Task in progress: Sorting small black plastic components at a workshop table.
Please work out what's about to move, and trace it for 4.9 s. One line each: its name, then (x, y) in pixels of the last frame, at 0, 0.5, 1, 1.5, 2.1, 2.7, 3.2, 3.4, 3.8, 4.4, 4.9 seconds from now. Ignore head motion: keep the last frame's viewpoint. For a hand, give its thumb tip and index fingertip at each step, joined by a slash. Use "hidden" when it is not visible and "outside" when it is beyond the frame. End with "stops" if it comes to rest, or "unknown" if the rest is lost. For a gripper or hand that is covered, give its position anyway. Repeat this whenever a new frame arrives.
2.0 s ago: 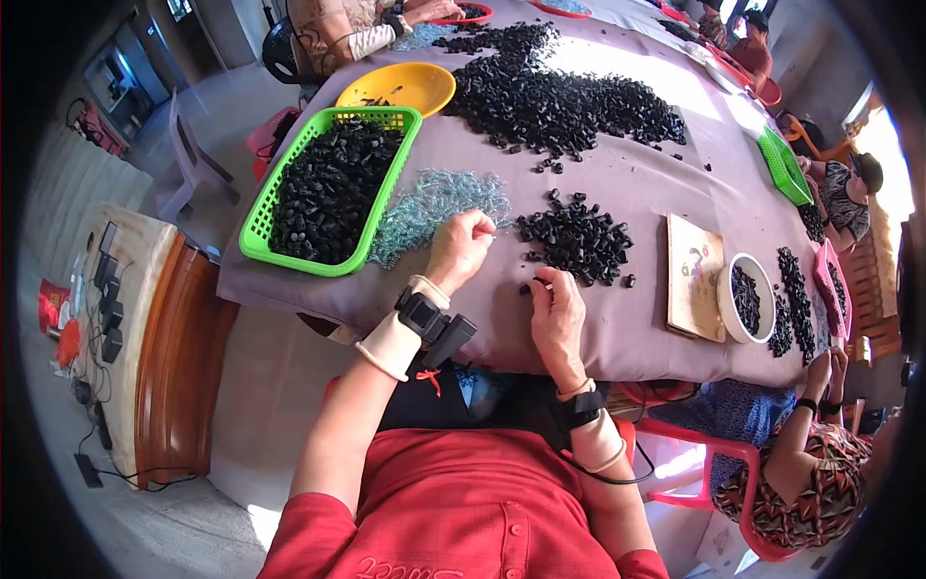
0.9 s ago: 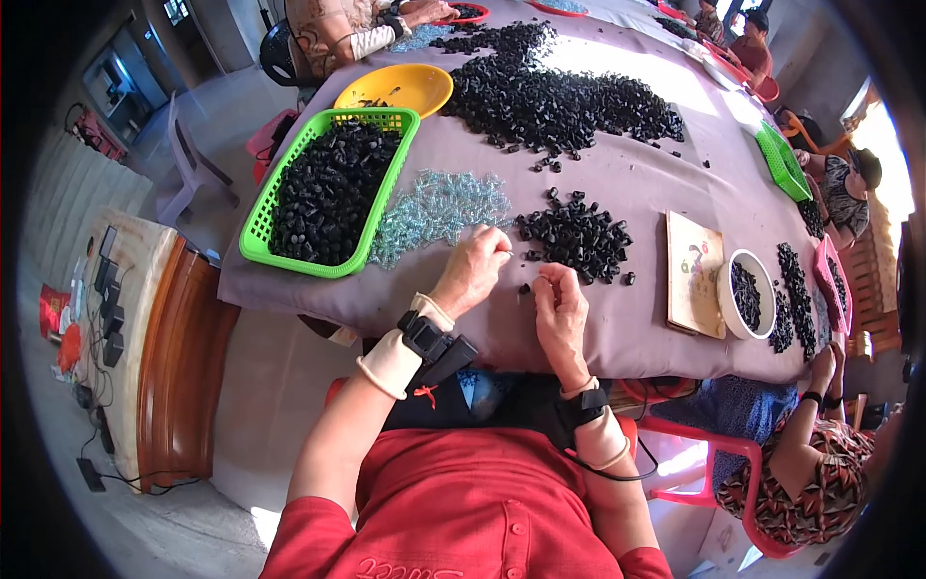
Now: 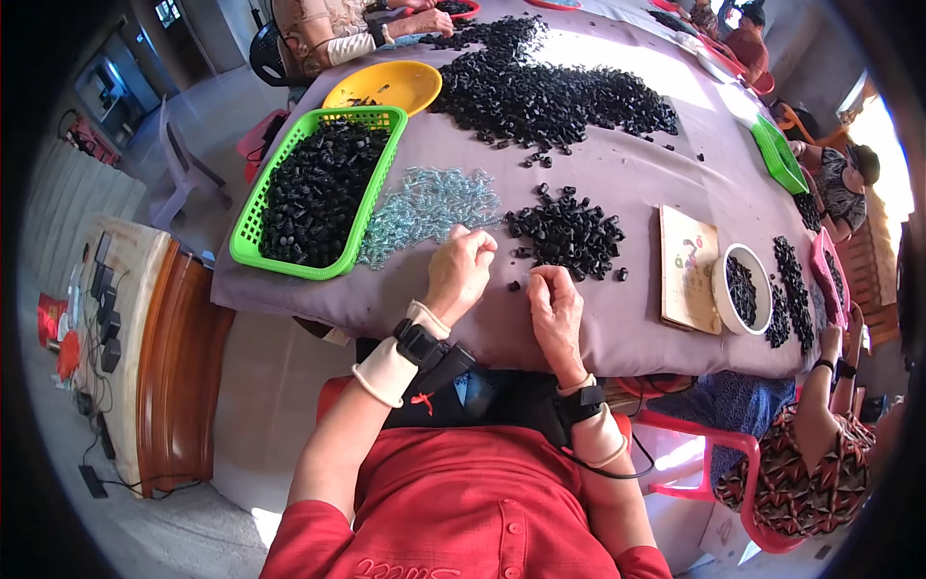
small black plastic clip half: hidden (522, 254) (520, 269) stops
small black plastic clip half: hidden hidden hidden hidden hidden hidden (532, 276) (525, 276) (514, 281) (520, 277) (524, 276)
left hand: (491, 256)/(493, 248) (522, 262)/(522, 248) (522, 277)/(524, 263) (520, 257)/(523, 251) (516, 260)/(514, 263) (509, 260)/(509, 262) (511, 263)/(512, 266) (510, 260)/(510, 262) (509, 261)/(510, 261) (511, 265)/(515, 267) (512, 269)/(510, 263)
right hand: (537, 276)/(535, 275) (541, 278)/(539, 275) (540, 277)/(541, 274) (533, 279)/(535, 276) (523, 284)/(528, 278) (522, 283)/(527, 277) (527, 278)/(534, 274) (524, 281)/(531, 278) (520, 277)/(525, 273) (514, 279)/(523, 274) (511, 277)/(509, 266)

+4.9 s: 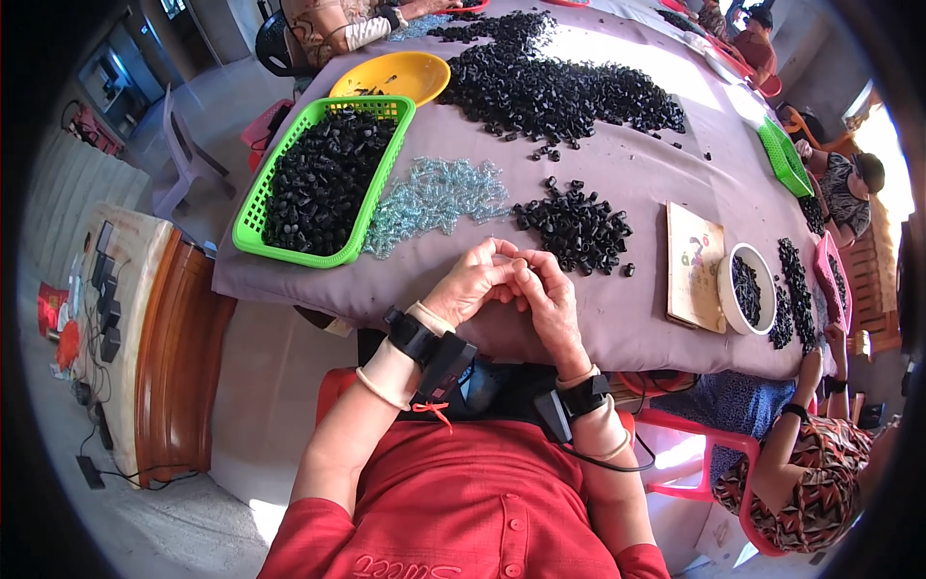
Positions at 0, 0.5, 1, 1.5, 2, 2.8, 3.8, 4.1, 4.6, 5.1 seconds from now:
left hand: (519, 261)/(517, 256) (520, 266)/(521, 259) (519, 266)/(517, 255) (514, 265)/(514, 254) (432, 195)/(435, 192) (524, 230)/(520, 214) (479, 223)/(480, 213) (490, 246)/(477, 242) (481, 255)/(475, 249) (477, 264)/(477, 254)
right hand: (518, 270)/(516, 259) (519, 273)/(516, 259) (519, 273)/(516, 266) (516, 278)/(522, 254) (545, 267)/(539, 259) (542, 272)/(541, 266) (538, 270)/(538, 266) (537, 270)/(537, 264) (528, 254)/(526, 251) (526, 257)/(531, 257)

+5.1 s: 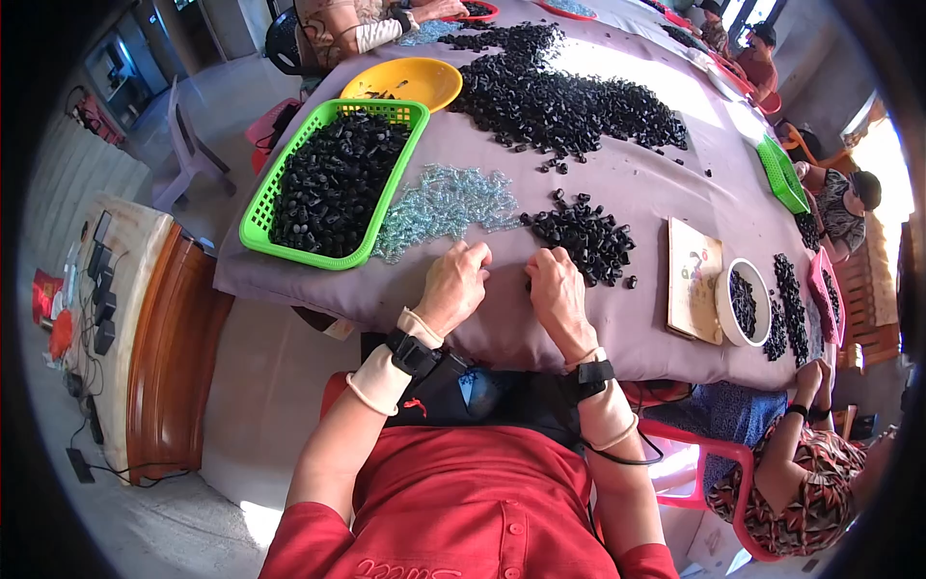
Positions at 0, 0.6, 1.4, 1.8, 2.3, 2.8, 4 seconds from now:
left hand: (483, 272)/(483, 262) (476, 270)/(476, 262) (515, 275)/(520, 268) (513, 280)/(524, 273) (515, 275)/(522, 272) (498, 257)/(506, 262) (515, 271)/(523, 270)
right hand: (531, 267)/(536, 266) (719, 284)/(721, 276) (520, 290)/(519, 282) (535, 284)/(534, 282) (533, 286)/(534, 287) (535, 286)/(534, 286) (531, 292)/(532, 291)

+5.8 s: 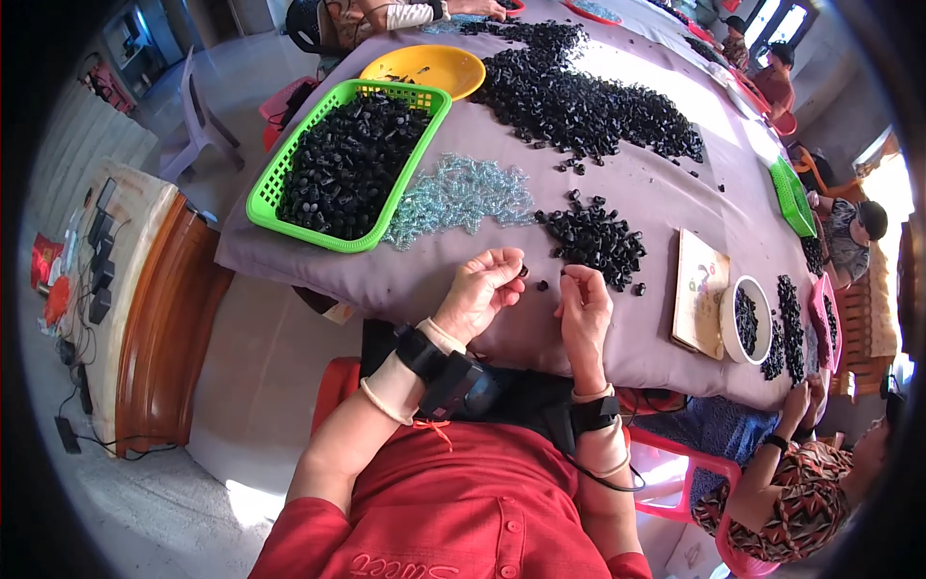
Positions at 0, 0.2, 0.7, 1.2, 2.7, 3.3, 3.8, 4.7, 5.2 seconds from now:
left hand: (515, 261)/(520, 259) (517, 265)/(523, 258) (521, 270)/(527, 261) (525, 272)/(531, 264) (518, 280)/(522, 270) (524, 286)/(526, 274) (475, 208)/(475, 205) (514, 248)/(508, 248) (534, 277)/(533, 278)
right hand: (562, 280)/(564, 277) (544, 290)/(548, 280) (546, 287)/(550, 280) (542, 286)/(544, 280) (516, 294)/(519, 270) (522, 287)/(523, 278) (535, 283)/(532, 270) (532, 285)/(535, 273) (540, 278)/(538, 275)

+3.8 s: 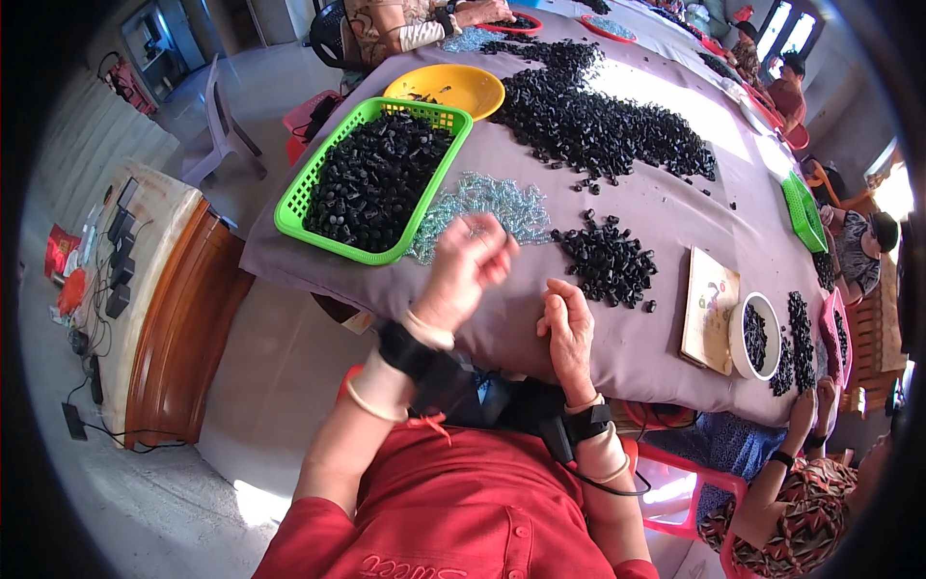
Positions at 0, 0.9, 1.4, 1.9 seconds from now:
left hand: (492, 225)/(493, 223) (530, 265)/(524, 264) (548, 293)/(548, 294) (554, 229)/(558, 222)

